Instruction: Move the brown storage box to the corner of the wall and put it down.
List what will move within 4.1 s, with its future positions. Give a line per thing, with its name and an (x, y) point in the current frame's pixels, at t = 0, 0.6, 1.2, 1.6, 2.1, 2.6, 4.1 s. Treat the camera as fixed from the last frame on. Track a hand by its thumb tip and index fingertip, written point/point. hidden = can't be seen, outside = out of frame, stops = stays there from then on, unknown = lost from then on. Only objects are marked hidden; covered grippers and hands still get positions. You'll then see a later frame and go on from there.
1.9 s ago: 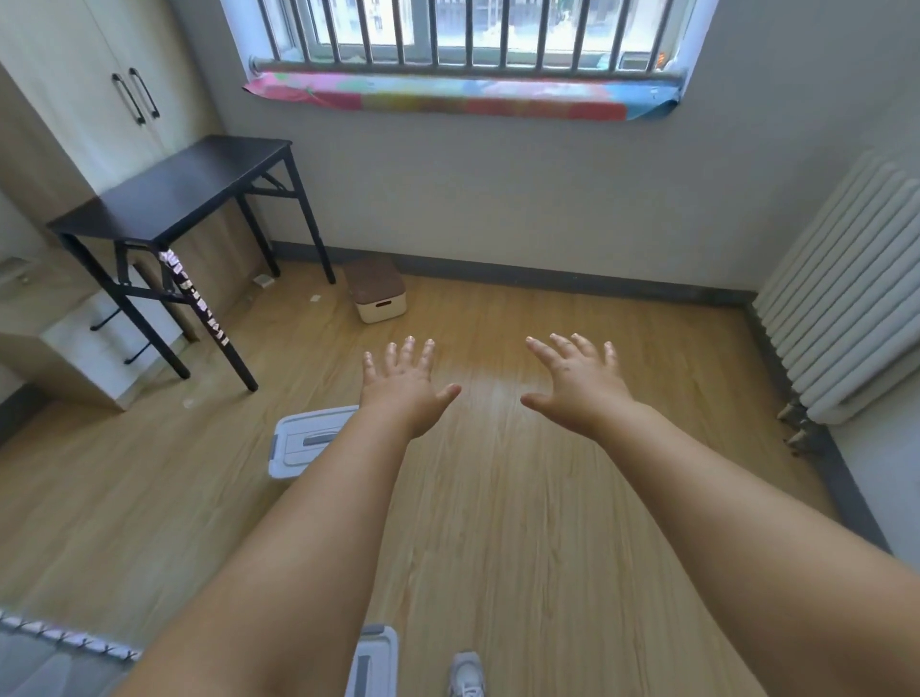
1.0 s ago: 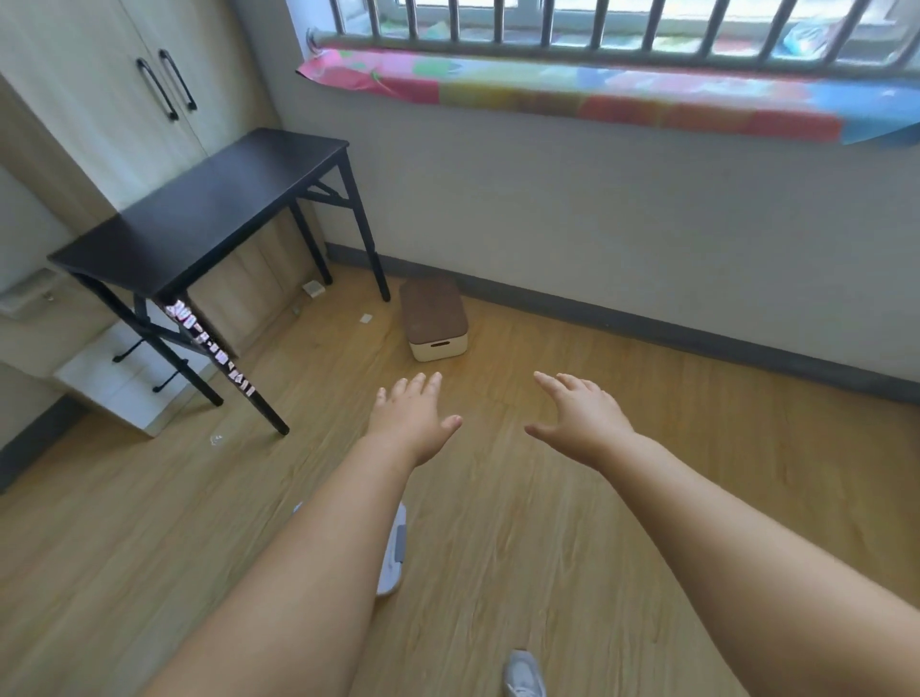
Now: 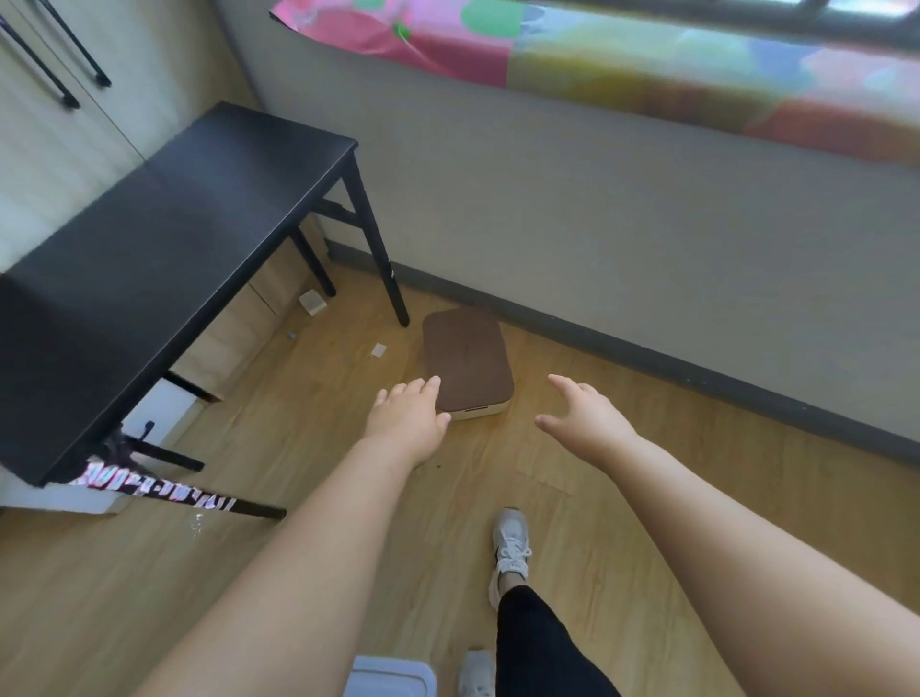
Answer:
brown-lidded storage box: (467, 361) (467, 361) (467, 361) (467, 361) (467, 359) (465, 369) (640, 360)
left hand: (445, 406)/(433, 369) (440, 288)/(435, 268) (445, 290)/(449, 278) (453, 315)/(458, 303) (458, 319)/(457, 304) (452, 322)/(445, 319) (600, 272)/(582, 273)
right hand: (536, 412)/(552, 369) (500, 299)/(519, 287) (484, 325)/(502, 335) (481, 362)/(493, 377) (477, 384)/(482, 398) (483, 391)/(488, 406) (701, 408)/(721, 433)

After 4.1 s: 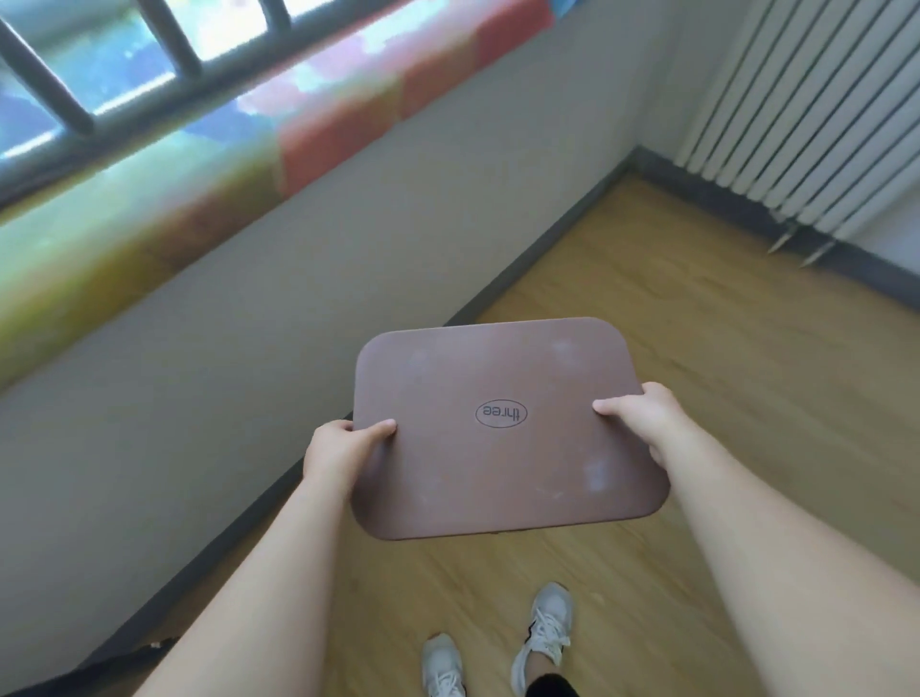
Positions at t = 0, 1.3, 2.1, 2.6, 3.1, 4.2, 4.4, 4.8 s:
brown-lidded storage box: (505, 424) (755, 236) (773, 158) (739, 144) (696, 165) (626, 230) stops
left hand: (391, 419)/(375, 434) (694, 176)/(673, 184) (739, 114)/(716, 131) (710, 104)/(692, 121) (685, 137)/(673, 151) (614, 219)/(608, 224) (612, 220)/(606, 225) (616, 213)/(601, 220)
right hand: (593, 407)/(615, 399) (878, 217)/(893, 218) (882, 101)/(887, 102) (827, 77)/(829, 76) (752, 95)/(750, 94) (659, 187)/(658, 179) (656, 187)/(653, 178) (650, 181)/(649, 170)

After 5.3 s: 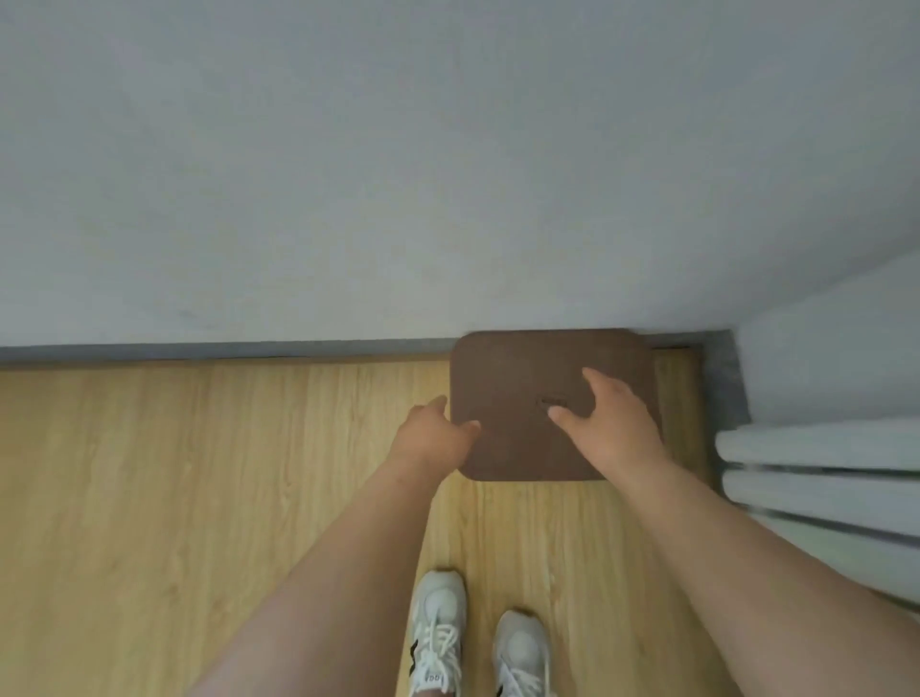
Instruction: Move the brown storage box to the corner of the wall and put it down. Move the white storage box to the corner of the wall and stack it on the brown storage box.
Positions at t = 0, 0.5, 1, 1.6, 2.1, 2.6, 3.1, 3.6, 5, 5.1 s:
left hand: (473, 416)/(440, 389) (324, 535)/(252, 456) unknown
right hand: (552, 405)/(588, 365) (430, 478)/(471, 349) unknown

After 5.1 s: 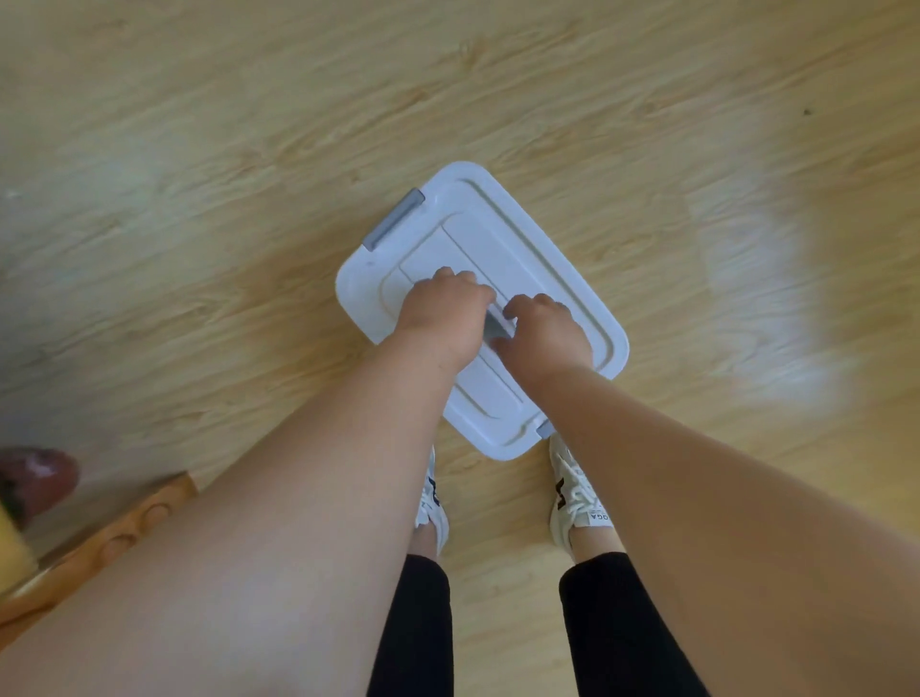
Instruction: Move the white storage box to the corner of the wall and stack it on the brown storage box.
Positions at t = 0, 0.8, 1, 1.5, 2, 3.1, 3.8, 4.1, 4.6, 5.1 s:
large white storage box: (484, 315) (484, 321) (483, 327) (523, 316) outside hidden hidden outside outside outside
left hand: (464, 310)/(487, 289) (461, 304)/(476, 295) (455, 304)/(473, 294) (488, 317)/(514, 296) unknown
right hand: (499, 335)/(509, 314) (488, 349)/(508, 331) (494, 343)/(504, 319) (577, 331)/(571, 306) unknown

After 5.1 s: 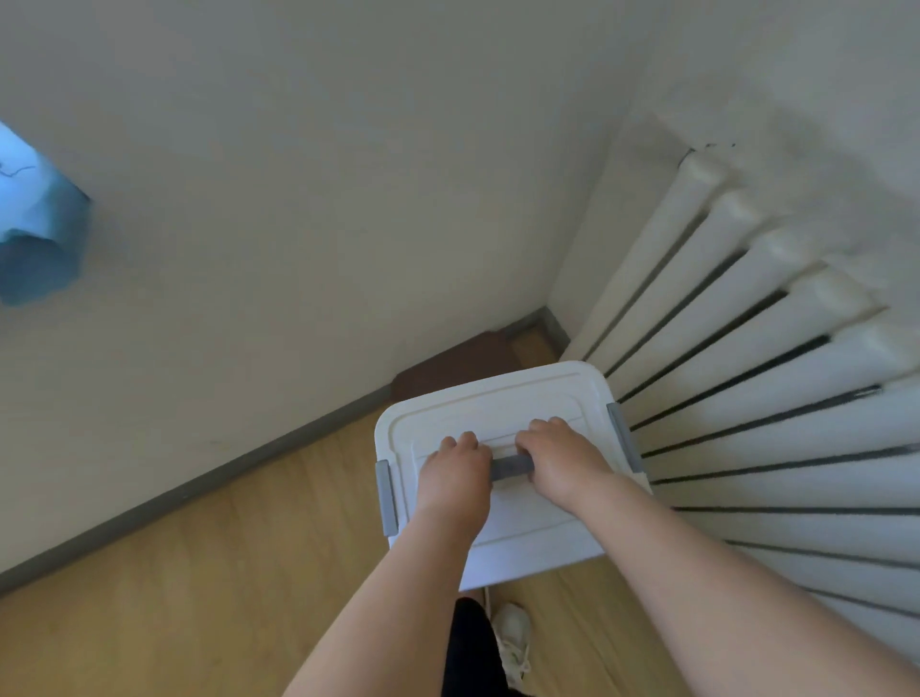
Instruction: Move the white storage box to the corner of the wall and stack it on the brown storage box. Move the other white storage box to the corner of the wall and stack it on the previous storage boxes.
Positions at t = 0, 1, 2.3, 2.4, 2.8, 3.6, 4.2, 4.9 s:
large white storage box: (507, 470) (469, 383) stops
left hand: (480, 470)/(484, 456) (446, 367)/(446, 358) (459, 375)/(444, 348) (457, 383)/(439, 351) (446, 396)/(435, 357) (427, 383)/(414, 348) (395, 372)/(374, 326) (306, 582)/(232, 560)
right hand: (534, 451)/(523, 451) (475, 349)/(466, 349) (480, 360)/(463, 338) (480, 370)/(466, 336) (490, 374)/(469, 335) (465, 358)/(457, 328) (436, 349)/(424, 301) (336, 514)/(266, 461)

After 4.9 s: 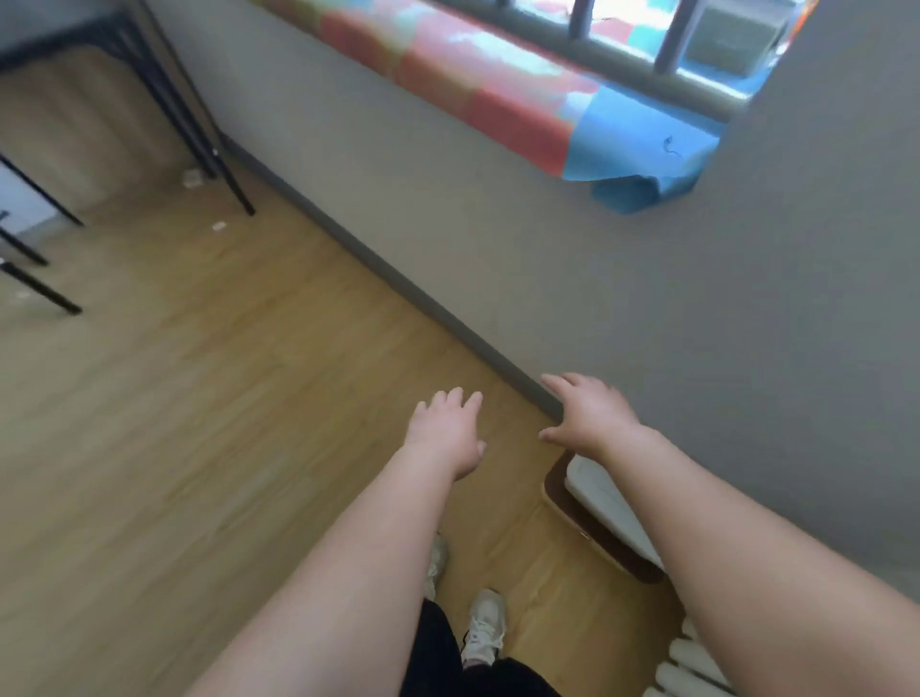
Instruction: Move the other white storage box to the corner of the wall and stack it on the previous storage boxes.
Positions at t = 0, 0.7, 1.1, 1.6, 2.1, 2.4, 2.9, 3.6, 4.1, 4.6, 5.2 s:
left hand: (487, 435)/(477, 382) (17, 677)/outside outside outside outside outside outside outside outside outside outside
right hand: (536, 433)/(542, 370) (84, 611)/(58, 539) outside outside outside outside outside outside outside outside outside

